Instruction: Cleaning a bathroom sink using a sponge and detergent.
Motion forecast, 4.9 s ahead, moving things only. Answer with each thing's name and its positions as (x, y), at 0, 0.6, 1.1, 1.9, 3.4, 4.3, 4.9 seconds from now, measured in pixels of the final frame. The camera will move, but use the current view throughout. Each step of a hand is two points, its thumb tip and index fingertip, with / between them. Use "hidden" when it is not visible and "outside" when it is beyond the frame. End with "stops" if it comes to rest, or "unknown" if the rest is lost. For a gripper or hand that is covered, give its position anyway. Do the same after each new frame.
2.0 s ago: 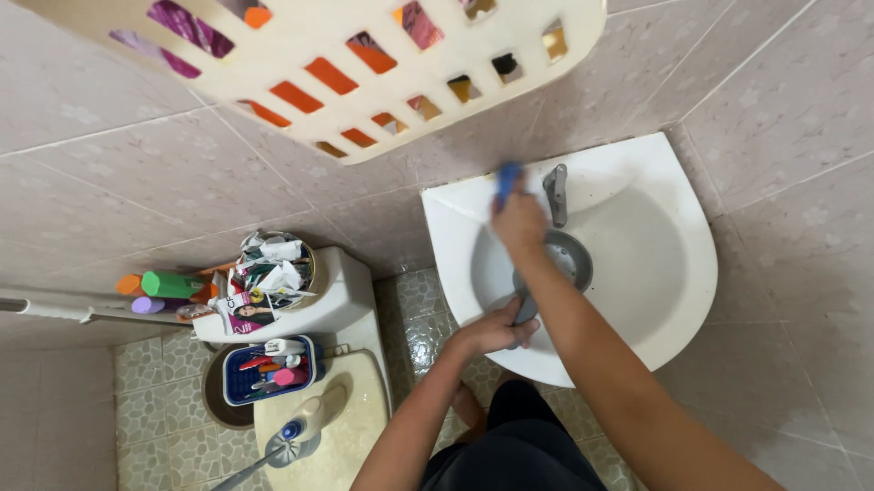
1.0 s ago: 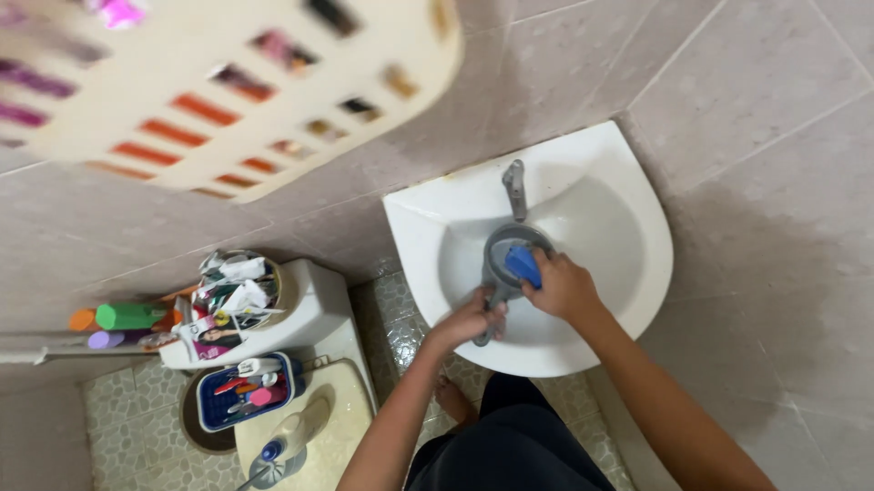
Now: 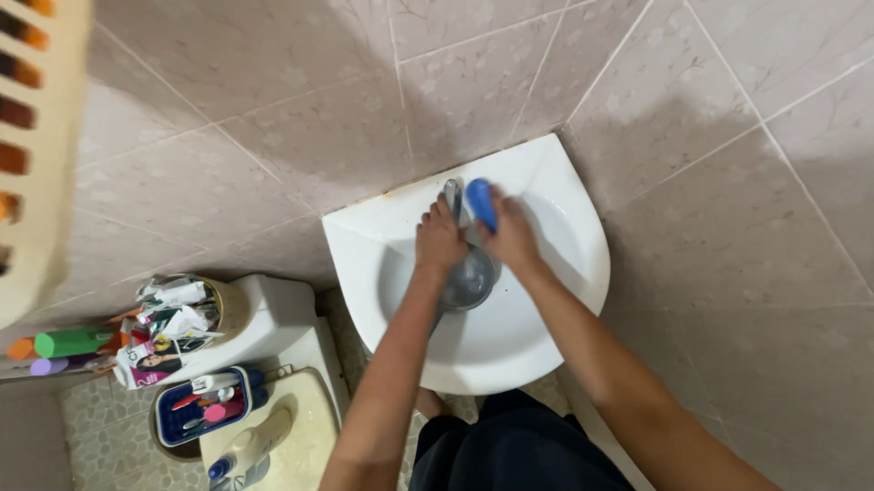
blue scrub brush: (481, 203) (449, 232) (471, 218) (528, 186) (481, 179) (419, 208) (389, 235)
chrome swivel faucet: (453, 199) (433, 199) (432, 200) (437, 203) (460, 199) stops
left hand: (463, 237)/(439, 195) (414, 213)/(410, 191) (413, 214)/(406, 195) (418, 217)/(409, 193) (502, 245)/(484, 215) (516, 247)/(470, 220) (518, 248)/(470, 218)
right hand: (480, 219)/(498, 183) (448, 252)/(463, 215) (473, 234)/(487, 198) (525, 193)/(559, 170) (479, 196)/(497, 163) (415, 235)/(433, 196) (389, 255)/(401, 217)

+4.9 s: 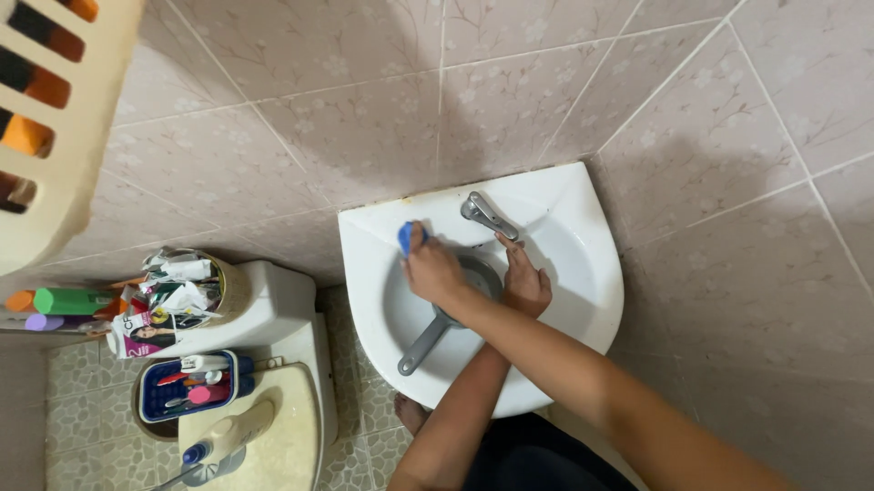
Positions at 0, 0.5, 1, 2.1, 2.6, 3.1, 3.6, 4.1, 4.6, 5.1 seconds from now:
blue scrub brush: (410, 239) (446, 217) (449, 205) hidden (526, 205) (553, 185) (529, 193) (500, 217) (500, 213) (496, 229)
chrome swivel faucet: (489, 217) (490, 215) (491, 211) (467, 215) stops
left hand: (541, 269)/(496, 233) (539, 270)/(497, 231) (537, 269)/(494, 231) (467, 245)/(451, 234) (482, 246)/(466, 246) (485, 251)/(478, 257) (467, 261)/(464, 246) (475, 230)/(464, 210) (470, 230)/(464, 203) (471, 239)/(466, 203)
right hand: (407, 259)/(425, 222) (431, 241)/(454, 200) (442, 231)/(458, 194) (463, 291)/(461, 285) (525, 222)/(539, 206) (537, 205)/(556, 172) (520, 207)/(547, 182) (492, 226)/(514, 212) (489, 223)/(508, 209) (487, 237)/(504, 221)

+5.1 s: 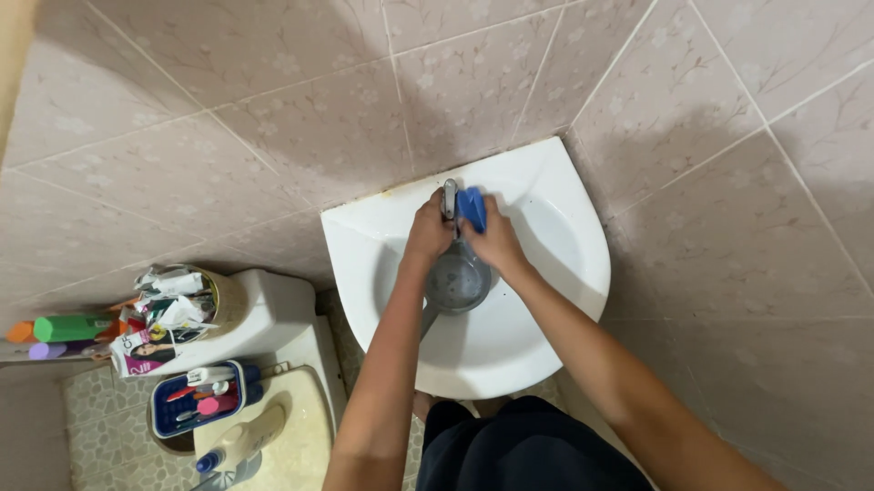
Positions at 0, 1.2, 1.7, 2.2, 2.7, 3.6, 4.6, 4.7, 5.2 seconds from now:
blue scrub brush: (471, 210) (451, 292) (409, 256) (350, 294) (345, 274) (357, 320) (375, 304) (379, 297) (499, 285)
grey plastic water dipper: (457, 280) (455, 309) (349, 321) (251, 343) (254, 338) (257, 328) (348, 313) (376, 315) (470, 303)
left hand: (449, 223)/(441, 188) (442, 321)/(423, 305) (320, 334)/(322, 334) (229, 366)/(225, 353) (232, 361)/(227, 351) (240, 351)/(228, 338) (336, 338)/(302, 298) (360, 336)/(328, 296) (447, 321)/(419, 283)
right hand: (463, 219)/(479, 201) (460, 318)/(463, 291) (399, 272)/(406, 248) (348, 314)/(346, 270) (337, 291)/(339, 250) (349, 343)/(349, 297) (378, 335)/(370, 291) (385, 322)/(378, 285) (498, 291)/(495, 272)

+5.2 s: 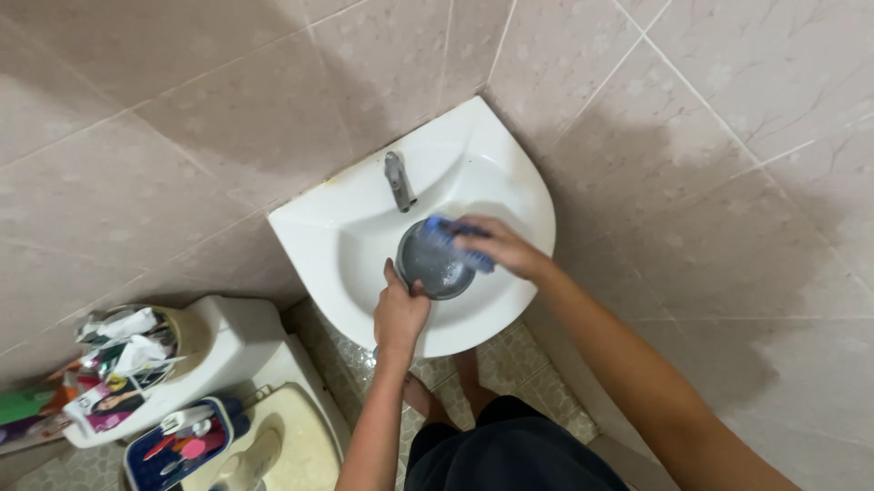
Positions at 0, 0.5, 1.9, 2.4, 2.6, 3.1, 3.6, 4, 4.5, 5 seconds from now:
blue scrub brush: (459, 243) (499, 151) (459, 218) stops
grey plastic water dipper: (436, 259) (440, 247) (452, 248) (452, 244) (453, 248) (446, 252) (436, 261) (415, 294) (316, 330) (392, 317)
left hand: (419, 283)/(383, 257) (422, 273)/(388, 252) (436, 281)/(400, 253) (437, 278)/(402, 254) (437, 278)/(402, 255) (434, 284)/(396, 264) (421, 294)/(381, 274) (402, 329)/(360, 308) (301, 372)/(251, 352) (374, 347)/(330, 319)
right hand: (459, 244)/(452, 231) (504, 159)/(515, 125) (437, 278)/(430, 263) (440, 273)/(433, 267) (443, 268)/(442, 261) (440, 261)/(438, 254) (434, 261)/(431, 257) (393, 282)/(403, 279) (398, 308)/(406, 327) (395, 306)/(392, 295)

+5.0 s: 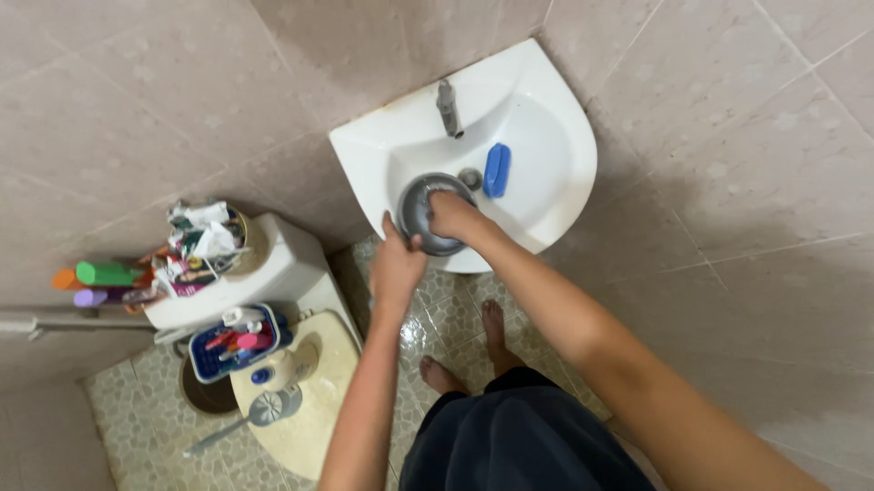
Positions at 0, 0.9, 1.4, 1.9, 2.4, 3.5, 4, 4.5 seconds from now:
blue scrub brush: (497, 170) (497, 168) (441, 189) (538, 190) (535, 180) (445, 232) (502, 160) (430, 218)
grey plastic water dipper: (436, 214) (438, 181) (462, 172) (448, 174) (433, 177) (378, 203) (347, 214) (352, 203)
left hand: (416, 237)/(380, 210) (423, 203)/(387, 178) (445, 187)/(413, 164) (430, 196)/(401, 175) (418, 199)/(385, 180) (363, 229)/(325, 211) (337, 243)/(297, 231) (341, 233)/(303, 218)
right hand: (437, 219)/(434, 209) (520, 150)/(489, 151) (456, 195)/(464, 188) (561, 198)/(540, 162) (545, 175)/(535, 161) (445, 239)/(445, 219) (491, 167)/(507, 140) (419, 209)/(440, 190)

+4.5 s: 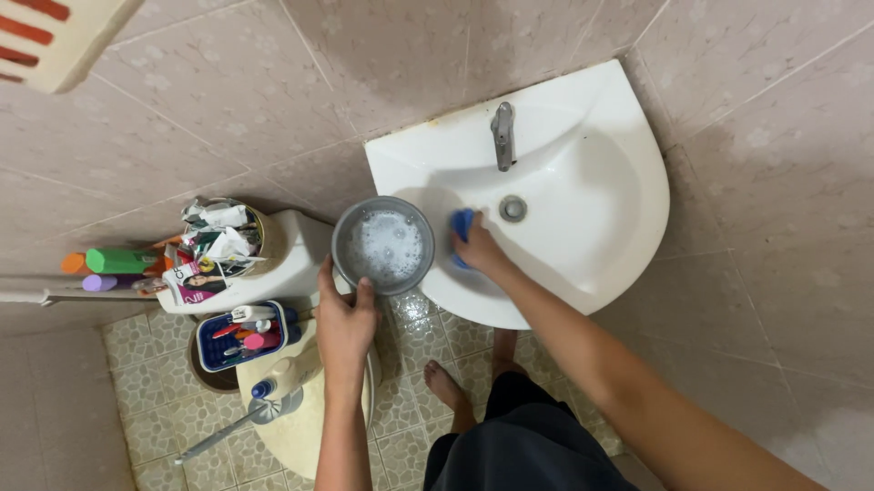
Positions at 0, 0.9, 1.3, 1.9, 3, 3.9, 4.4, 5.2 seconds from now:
blue scrub brush: (462, 235) (444, 285) (414, 258) (423, 246) (633, 239) (608, 242) (631, 248) (630, 70)
grey plastic water dipper: (382, 247) (344, 270) (373, 265) (372, 264) (428, 240) (407, 239) (474, 220) (532, 202)
left hand: (366, 283)/(326, 258) (332, 309)/(289, 292) (353, 300)/(314, 268) (355, 297)/(319, 269) (405, 276)/(378, 246) (389, 275)/(356, 252) (451, 254)/(420, 224) (511, 225)/(479, 198)
right hand: (453, 234)/(479, 214) (450, 309)/(433, 266) (420, 281)/(403, 233) (430, 232)/(418, 236) (610, 253)/(633, 229) (603, 252)/(620, 223) (625, 260)/(641, 229) (615, 85)/(650, 51)

